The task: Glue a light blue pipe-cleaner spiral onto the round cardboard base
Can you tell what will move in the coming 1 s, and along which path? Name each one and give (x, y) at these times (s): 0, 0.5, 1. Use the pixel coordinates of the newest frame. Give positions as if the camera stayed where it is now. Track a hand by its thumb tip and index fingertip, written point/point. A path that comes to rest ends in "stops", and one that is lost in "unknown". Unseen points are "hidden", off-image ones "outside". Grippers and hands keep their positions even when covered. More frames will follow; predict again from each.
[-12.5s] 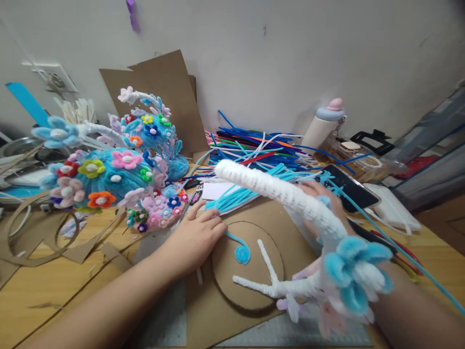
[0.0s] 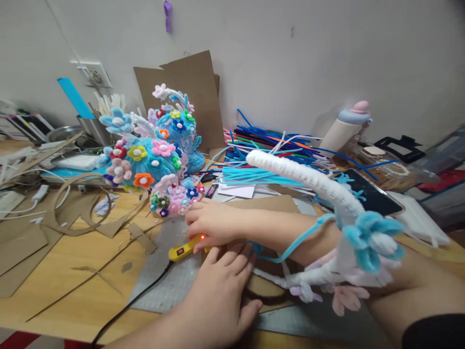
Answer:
yellow hot glue gun: (195, 244) (210, 204) (253, 180)
left hand: (264, 303)/(260, 255) (256, 301)/(260, 257) (254, 298)/(262, 256)
right hand: (193, 253)/(191, 241) (215, 218)/(207, 212) (254, 190)/(251, 181)

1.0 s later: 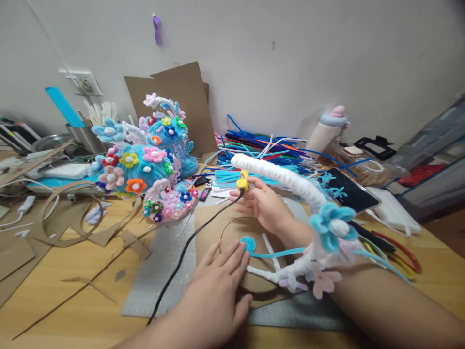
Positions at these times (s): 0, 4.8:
left hand: (248, 295)/(255, 254) (239, 284)/(255, 257)

